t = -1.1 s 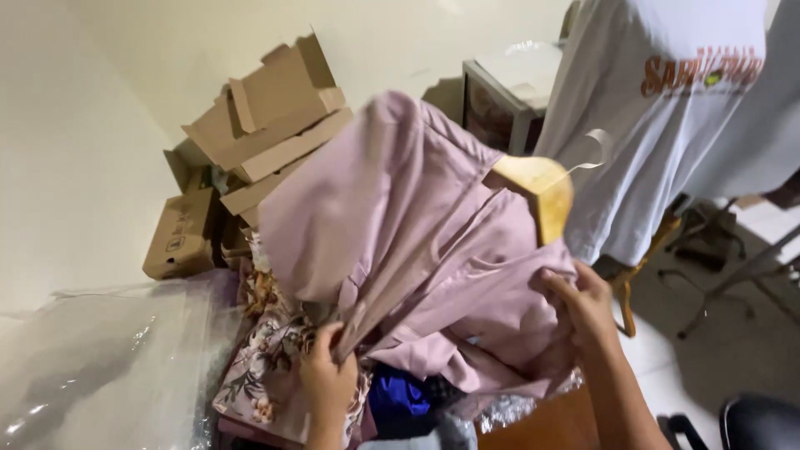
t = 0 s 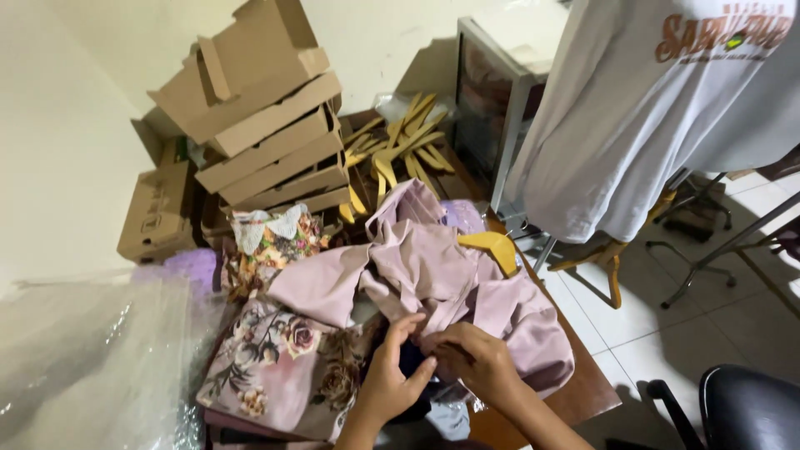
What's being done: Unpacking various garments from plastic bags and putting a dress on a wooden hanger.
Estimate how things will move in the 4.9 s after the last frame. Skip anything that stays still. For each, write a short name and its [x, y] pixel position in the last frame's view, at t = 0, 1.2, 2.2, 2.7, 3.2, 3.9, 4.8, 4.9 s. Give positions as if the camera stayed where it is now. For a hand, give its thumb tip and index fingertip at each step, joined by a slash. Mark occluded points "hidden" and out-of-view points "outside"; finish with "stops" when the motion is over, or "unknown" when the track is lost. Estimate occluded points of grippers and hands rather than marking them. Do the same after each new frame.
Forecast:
wooden hanger: [495, 245] [495, 245] [495, 245] [495, 245] [495, 245] [500, 236] [514, 179] [509, 182]
left hand: [430, 354]/[418, 314] [428, 359]/[420, 312] [429, 381]/[421, 355] [453, 353]/[452, 333] [453, 356]/[452, 347] [419, 371]/[415, 363] [321, 242]/[283, 204] [312, 238]/[298, 210]
right hand: [440, 351]/[436, 337] [437, 356]/[436, 346] [459, 358]/[456, 348] [467, 338]/[465, 327] [485, 302]/[480, 294] [522, 309]/[536, 301] [565, 266]/[575, 240] [563, 265]/[572, 242]

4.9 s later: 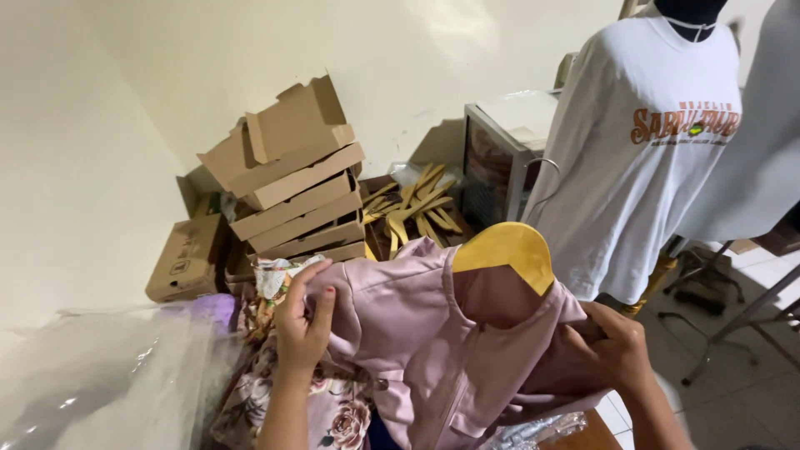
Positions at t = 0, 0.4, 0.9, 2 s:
wooden hanger: [510, 246] [494, 261] [477, 258] [493, 243]
left hand: [332, 287]/[322, 261] [292, 279]/[291, 271] [355, 320]/[349, 295] [374, 317]/[353, 276]
right hand: [566, 329]/[574, 306] [563, 332]/[567, 315] [566, 328]/[593, 323] [559, 330]/[566, 310]

